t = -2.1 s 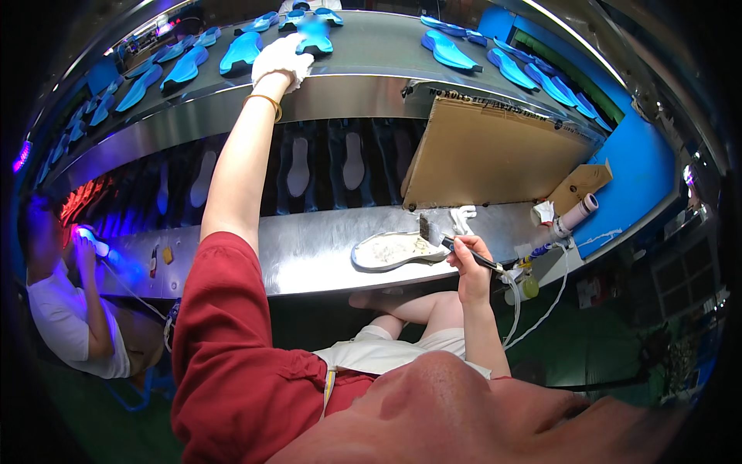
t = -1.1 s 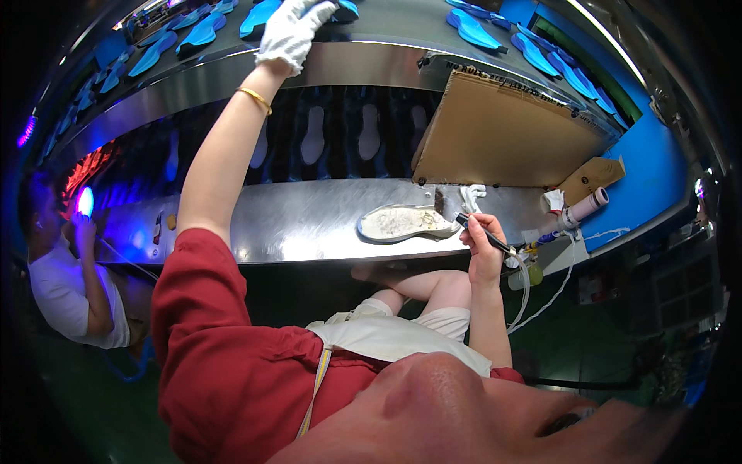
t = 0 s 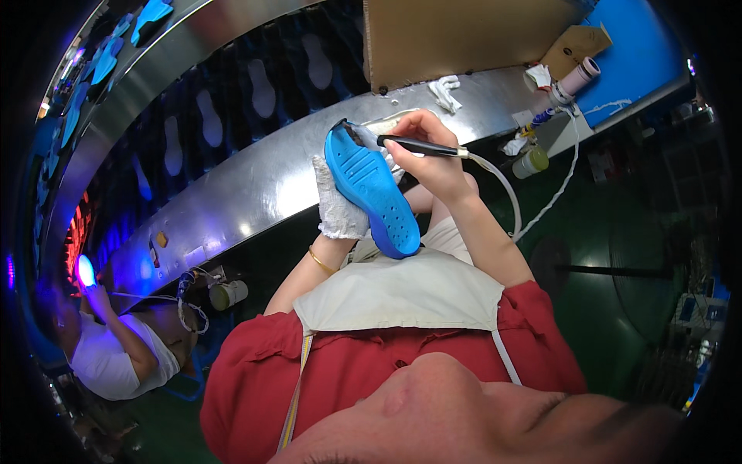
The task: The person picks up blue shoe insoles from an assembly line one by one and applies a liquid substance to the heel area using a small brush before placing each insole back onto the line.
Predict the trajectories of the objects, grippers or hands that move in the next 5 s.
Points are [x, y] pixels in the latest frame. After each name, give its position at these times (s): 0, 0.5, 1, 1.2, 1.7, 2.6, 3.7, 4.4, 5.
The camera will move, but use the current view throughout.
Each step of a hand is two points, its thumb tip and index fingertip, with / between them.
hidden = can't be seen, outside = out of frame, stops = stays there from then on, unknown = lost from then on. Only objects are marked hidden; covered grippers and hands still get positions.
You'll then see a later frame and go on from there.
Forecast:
black-handled glue brush with hose: [406, 144] [383, 184] [410, 197] [402, 202] [397, 172] [396, 166] [422, 130] [414, 154] [391, 175]
blue shoe insole: [373, 189] [362, 184] [358, 199] [358, 180] [303, 123] [358, 100] [332, 94] [366, 161] [352, 148]
left hand: [310, 158]/[360, 135] [306, 148]/[351, 138] [301, 176]/[371, 171] [318, 166]/[372, 167] [290, 124]/[330, 99] [313, 94]/[370, 90] [289, 74]/[340, 80] [330, 132]/[371, 127] [311, 128]/[356, 119]
right hand: [389, 146]/[398, 133] [369, 183]/[371, 164] [395, 201]/[396, 191] [385, 206]/[388, 198] [378, 175]/[381, 167] [386, 177]/[384, 170] [415, 145]/[413, 139] [391, 158]/[393, 145] [379, 178]/[379, 166]

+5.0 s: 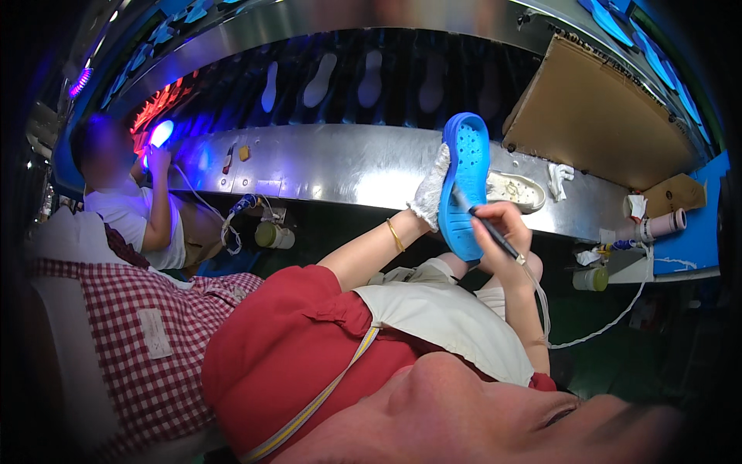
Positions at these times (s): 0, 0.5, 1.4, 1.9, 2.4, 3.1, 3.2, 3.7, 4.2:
black-handled glue brush with hose: [487, 226] [493, 228] [506, 222] [495, 228] [506, 225] [519, 210] [531, 210] [535, 208] [599, 220]
blue shoe insole: [464, 186] [457, 176] [492, 139] [498, 139] [498, 137] [503, 187] [507, 188] [514, 166] [586, 113]
left hand: [441, 149]/[479, 164] [431, 133]/[477, 147] [432, 127]/[488, 126] [451, 113]/[492, 129] [452, 110]/[491, 129] [497, 149]/[500, 171] [502, 150]/[506, 175] [485, 127]/[504, 152] [531, 55]/[567, 91]
right hand: [476, 223]/[482, 213] [480, 226]/[482, 218] [495, 219]/[497, 213] [481, 230]/[482, 225] [494, 227]/[498, 219] [507, 223]/[508, 216] [519, 223]/[520, 213] [529, 211]/[528, 203] [589, 220]/[595, 216]

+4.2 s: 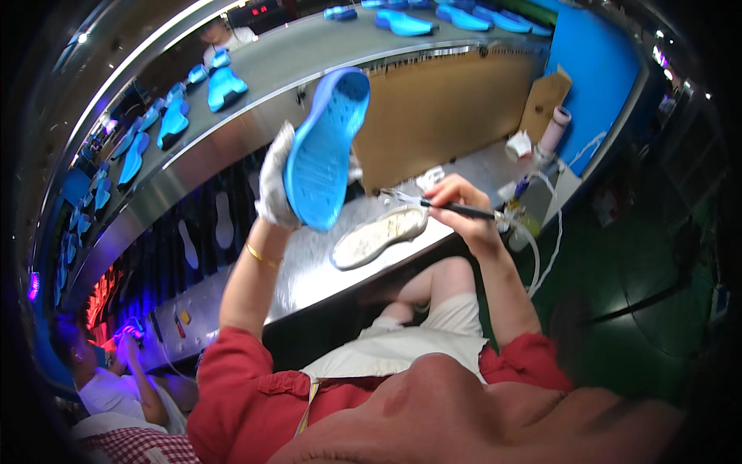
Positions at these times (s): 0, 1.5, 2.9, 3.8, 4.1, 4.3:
black-handled glue brush with hose: [445, 205] [405, 230] [354, 254] [364, 295] [389, 290] [376, 304]
blue shoe insole: [326, 148] [297, 45] hidden hidden hidden hidden
blue shoe insole: [225, 88] [323, 300] [345, 291] [336, 293] [344, 300] [345, 285]
left hand: [285, 126]/[340, 126] [267, 228]/[291, 248] [287, 275]/[324, 251] [275, 264]/[320, 247] [292, 281]/[352, 268] [304, 275]/[359, 268]
right hand: [436, 213]/[438, 206] [397, 239]/[397, 229] [338, 260]/[342, 246] [355, 300]/[355, 291] [378, 297]/[376, 289] [369, 306]/[367, 300]

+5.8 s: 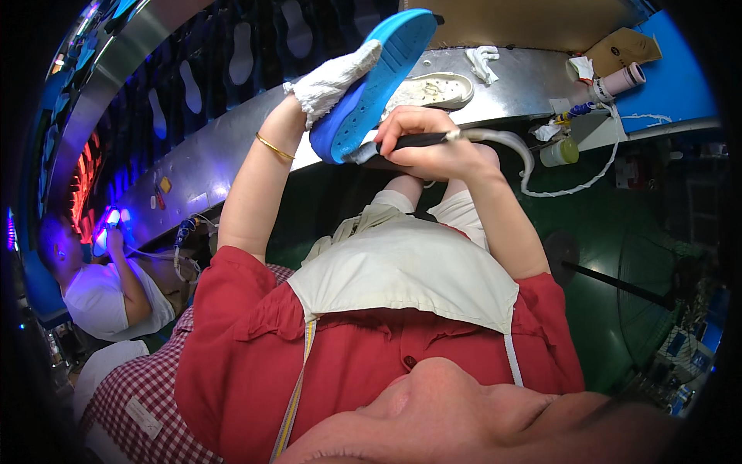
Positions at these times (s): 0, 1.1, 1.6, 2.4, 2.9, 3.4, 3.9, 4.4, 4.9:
black-handled glue brush with hose: [406, 142] [439, 106] [412, 130] [415, 138] [414, 127] [399, 131] [407, 115] [413, 127] [411, 102]
blue shoe insole: [371, 88] [353, 117] [372, 126] [345, 96] [350, 53] [346, 43] [356, 37] [366, 36] [382, 85]
left hand: [372, 49]/[383, 72] [318, 95]/[366, 86] [335, 93]/[379, 92] [289, 68]/[351, 56] [288, 79]/[358, 49] [271, 59]/[351, 35] [282, 46]/[357, 28] [296, 34]/[349, 31] [361, 42]/[383, 64]
right hand: [398, 154]/[393, 149] [421, 106]/[427, 93] [398, 131]/[404, 115] [396, 144]/[399, 131] [395, 133]/[397, 122] [384, 141]/[381, 131] [392, 124]/[391, 115] [400, 137]/[400, 128] [406, 124]/[400, 116]

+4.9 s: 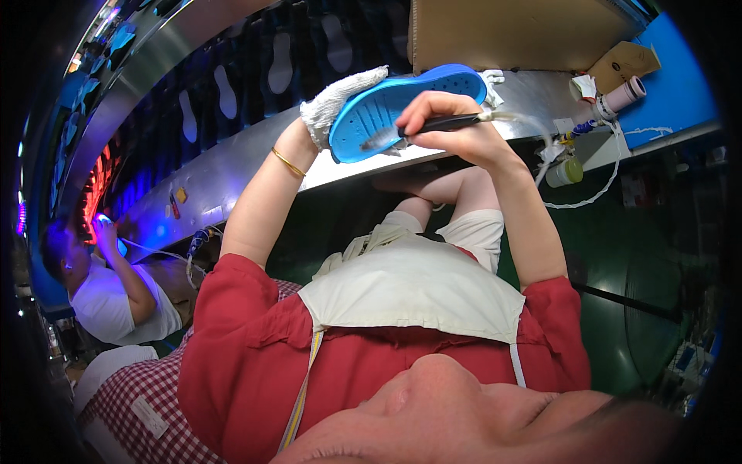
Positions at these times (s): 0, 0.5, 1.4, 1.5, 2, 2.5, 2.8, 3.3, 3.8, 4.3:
black-handled glue brush with hose: [424, 126] [453, 98] [489, 93] [497, 88] [523, 112] [482, 119] [489, 139] [427, 134] [417, 177] [438, 198]
blue shoe insole: [397, 109] [406, 107] [382, 58] [382, 36] outside hidden hidden hidden hidden hidden
blue shoe insole: hidden hidden outside outside outside [238, 21] [365, 208] [403, 178] [375, 174] [397, 189]
left hand: [379, 68]/[398, 89] [375, 73]/[417, 92] [339, 35]/[384, 41] [340, 10]/[389, 19] outside [91, 55]/[125, 36] [322, 98]/[371, 119] [344, 126]/[394, 120] [320, 122]/[374, 119] [365, 165]/[419, 181]
right hand: [420, 147]/[414, 139] [444, 103]/[442, 96] [478, 94]/[482, 88] [486, 96]/[489, 90] [508, 118]/[516, 106] [465, 122]/[472, 110] [471, 135]/[482, 126] [409, 135]/[421, 122] [397, 186]/[402, 170] [424, 202]/[427, 191]

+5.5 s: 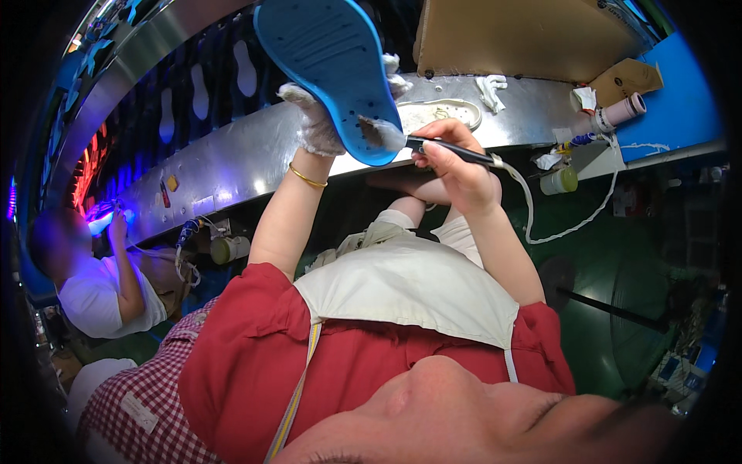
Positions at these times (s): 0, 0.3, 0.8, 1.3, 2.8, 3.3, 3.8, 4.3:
black-handled glue brush with hose: [431, 145] [422, 149] [424, 135] [444, 129] [417, 168] [425, 165] [429, 145] [428, 176]
blue shoe insole: [336, 77] [387, 74] [385, 96] [373, 87] [367, 109] [385, 79] [374, 65] [376, 61]
left hand: [264, 99]/[371, 45] [332, 77]/[399, 62] [381, 55]/[400, 82] [361, 52]/[385, 79] [318, 79]/[372, 74] [324, 88]/[386, 74] [305, 76]/[383, 56] [318, 53]/[385, 50]
right hand: [430, 148]/[428, 138] [416, 164]/[411, 157] [417, 152]/[413, 143] [435, 145]/[433, 142] [402, 174]/[405, 162] [408, 169]/[409, 156] [414, 148]/[413, 139] [414, 189]/[414, 179]

